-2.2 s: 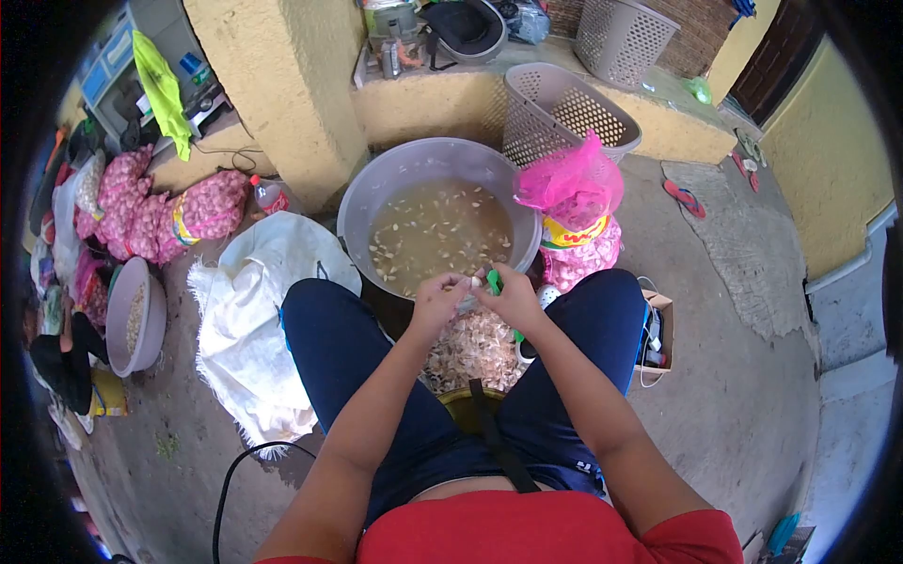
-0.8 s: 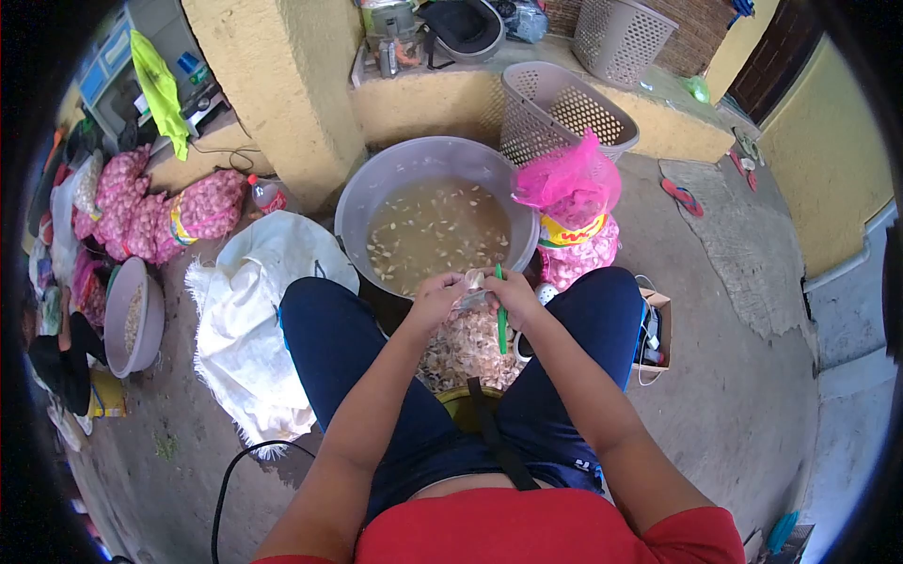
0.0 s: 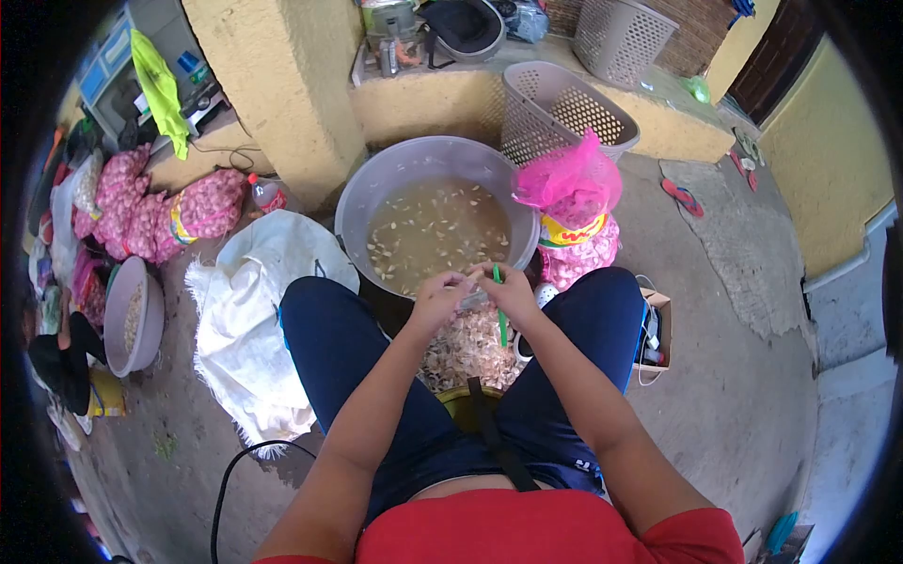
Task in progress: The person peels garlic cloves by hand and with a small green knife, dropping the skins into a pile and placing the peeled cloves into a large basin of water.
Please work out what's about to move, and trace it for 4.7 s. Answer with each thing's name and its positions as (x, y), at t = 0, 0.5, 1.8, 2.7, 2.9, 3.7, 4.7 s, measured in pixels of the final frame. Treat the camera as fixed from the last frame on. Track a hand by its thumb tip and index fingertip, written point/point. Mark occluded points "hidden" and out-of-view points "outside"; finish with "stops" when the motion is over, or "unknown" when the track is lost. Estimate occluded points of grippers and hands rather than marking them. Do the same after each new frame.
small green-handled knife: (499, 306) (500, 307) (503, 316) (533, 262) (522, 298) (490, 299) (507, 309)
left hand: (472, 283)/(471, 287) (470, 282)/(467, 288) (443, 273)/(441, 276) (462, 305)/(460, 304) (466, 293)/(469, 302) (462, 286)/(471, 295) (474, 299)/(477, 297)
right hand: (479, 278)/(474, 272) (478, 277)/(474, 278) (479, 285)/(466, 276) (514, 225)/(511, 226) (492, 275)/(490, 270) (470, 299)/(475, 291) (483, 291)/(488, 285)

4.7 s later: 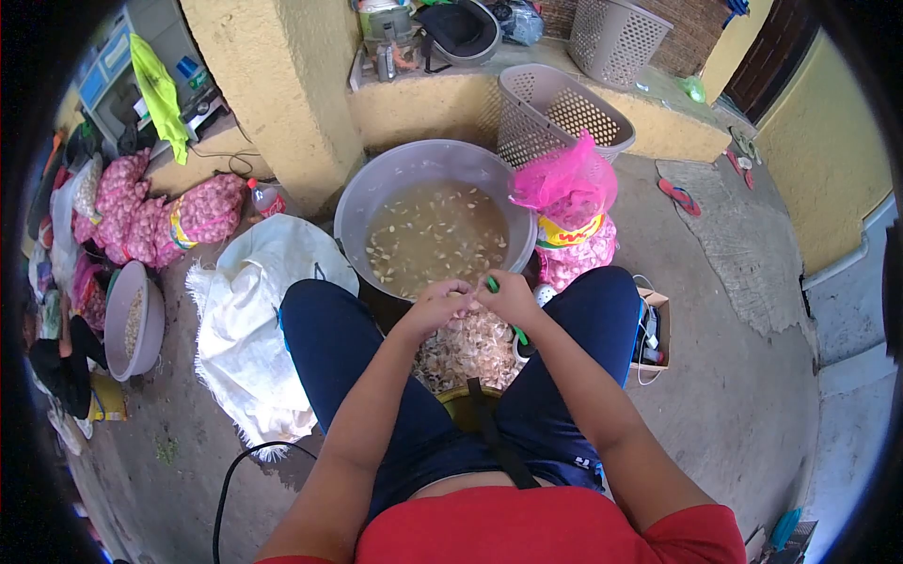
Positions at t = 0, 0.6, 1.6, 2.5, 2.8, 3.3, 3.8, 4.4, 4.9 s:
small green-handled knife: (505, 309) (503, 315) (498, 301) (504, 304) (500, 292) (499, 289) (503, 304) (505, 296) (502, 292)
garlic clove: (468, 295) (471, 282) (458, 271) (466, 272) stops
left hand: (472, 299)/(476, 297) (470, 282)/(474, 278) (451, 270)/(460, 266) (462, 275)/(467, 267) (463, 278)/(467, 268) (468, 281)/(475, 274) (462, 276)/(470, 275) stops

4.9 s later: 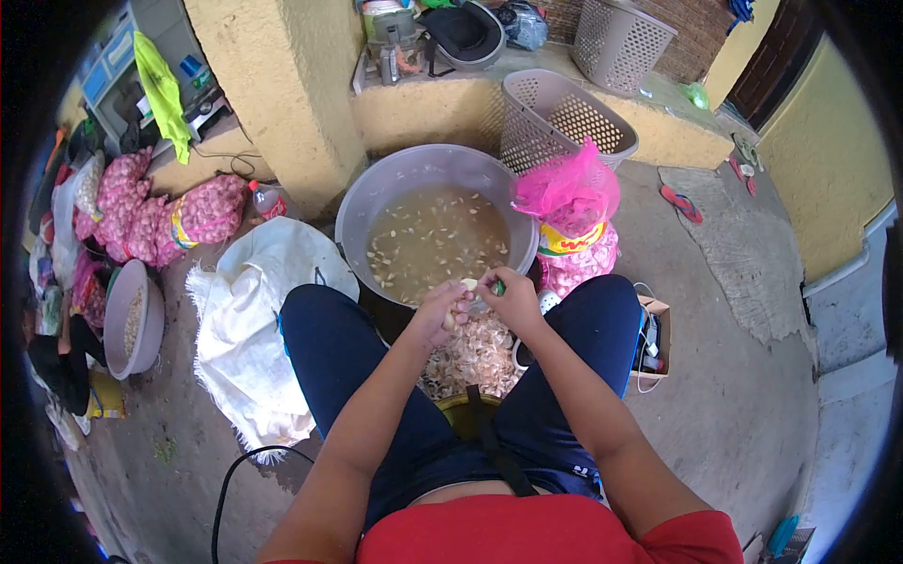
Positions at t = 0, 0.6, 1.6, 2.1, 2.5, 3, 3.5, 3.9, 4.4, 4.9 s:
small green-handled knife: (502, 302) (492, 305) (561, 214) (514, 319) (485, 318) (508, 334) (500, 326) (500, 326) (499, 317) (494, 312)
garlic clove: hidden hidden hidden hidden hidden (471, 303) (468, 290) (463, 288) (458, 286) (459, 275)
handful of garlic cloves: (449, 320) (449, 318) hidden hidden (447, 339) (446, 332) (444, 326) (439, 326) hidden hidden
left hand: (463, 286)/(465, 289) (454, 281)/(461, 281) (463, 313)/(469, 316) (464, 309)/(474, 306) (466, 308)/(473, 316) (462, 301)/(465, 306) (461, 298)/(460, 294) (457, 298)/(455, 294) (453, 295)/(450, 291) (453, 284)/(451, 280)
right hand: (483, 289)/(487, 283) (469, 295)/(474, 286) (575, 159)/(569, 164) (478, 293)/(475, 285) (471, 320)/(471, 306) (475, 305)/(481, 301) (473, 296)/(474, 290) (472, 291)/(473, 291) (469, 287)/(470, 288) (465, 276)/(465, 276)

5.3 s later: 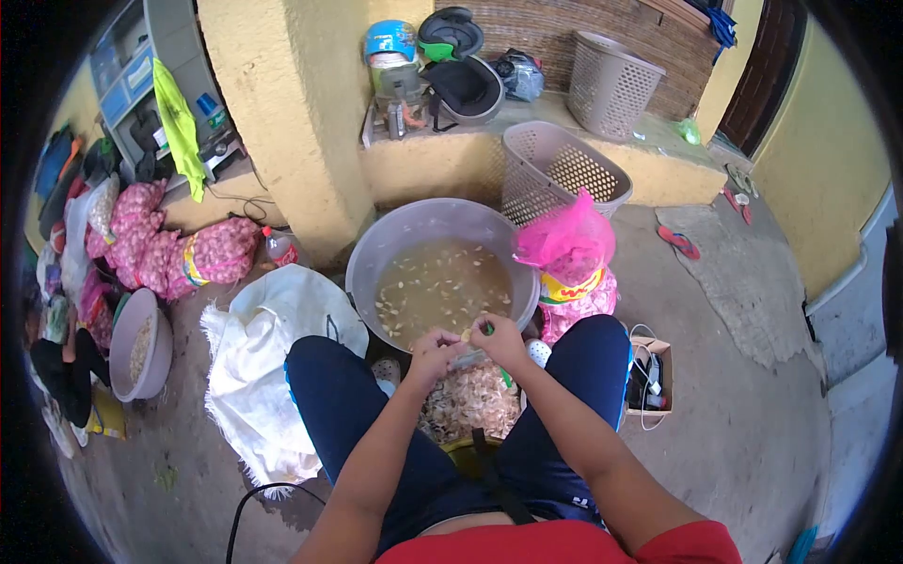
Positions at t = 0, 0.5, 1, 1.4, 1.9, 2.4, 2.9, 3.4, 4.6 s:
small green-handled knife: (497, 355) (502, 365) (501, 369) (503, 367) (501, 364) (504, 369) (505, 371) (494, 377) (490, 381)

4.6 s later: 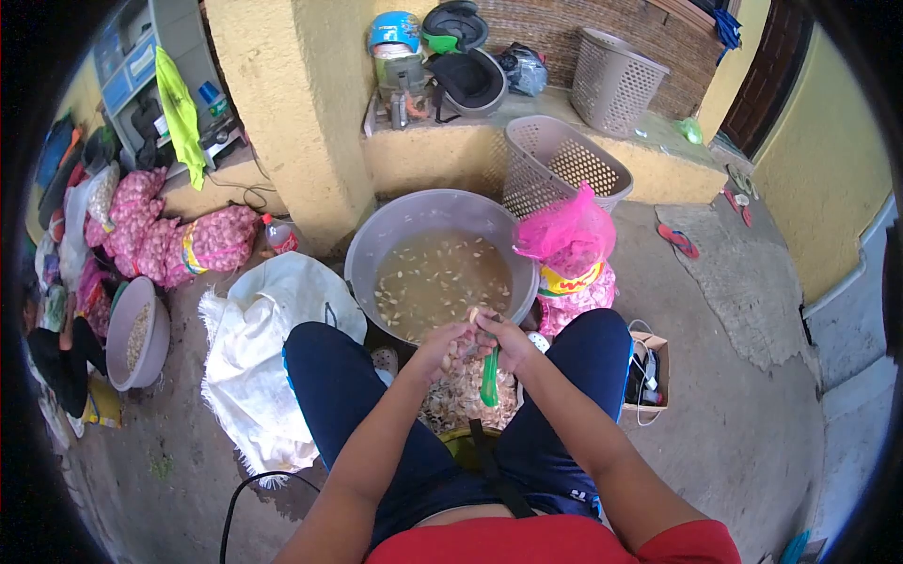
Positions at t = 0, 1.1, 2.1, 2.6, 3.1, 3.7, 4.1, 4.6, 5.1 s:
left hand: (465, 329)/(469, 335) (465, 338)/(462, 334) (461, 333)/(455, 333) (441, 319)/(439, 321) (445, 325)/(450, 322) (460, 328)/(459, 320) (461, 331)/(460, 325) stops
right hand: (480, 317)/(469, 313) (472, 323)/(473, 323) (468, 333)/(465, 328) (465, 342)/(461, 328) (478, 322)/(467, 321) (477, 323)/(467, 326) (475, 325)/(465, 327) stops

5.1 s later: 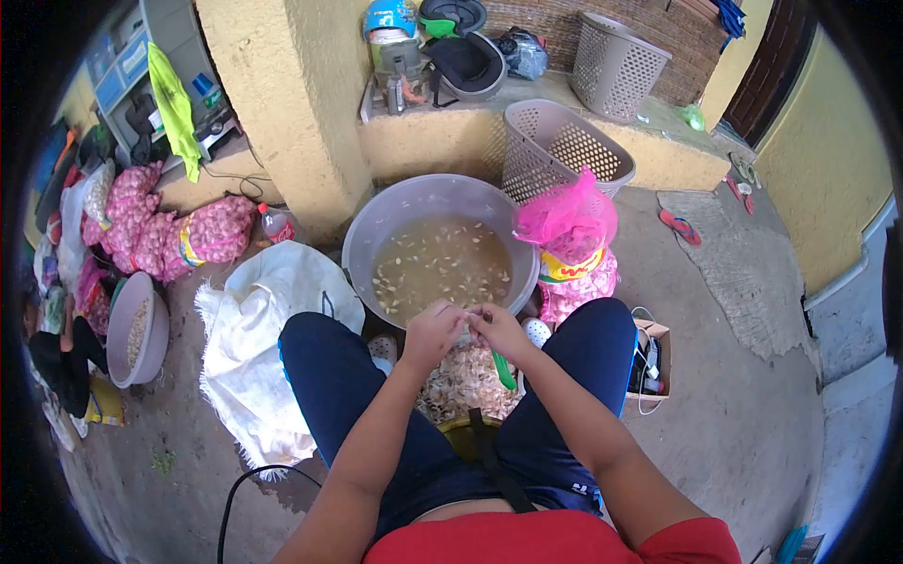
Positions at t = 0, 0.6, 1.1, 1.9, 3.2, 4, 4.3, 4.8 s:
small green-handled knife: (498, 357) (491, 357) (495, 351) (497, 344) (504, 347) (528, 296) (538, 274) (515, 352)
left hand: (460, 322)/(461, 317) (458, 306)/(454, 307) (456, 311)/(462, 316) (456, 312)/(462, 307) (447, 309)/(452, 298) (454, 315)/(456, 322) (442, 314)/(452, 322) (420, 300)/(427, 299)
right hand: (469, 317)/(464, 317) (470, 313)/(462, 313) (475, 310)/(470, 307) (474, 314)/(472, 312) (477, 319)/(478, 322) (466, 344)/(469, 331) (510, 242)/(507, 240) (466, 320)/(466, 312)

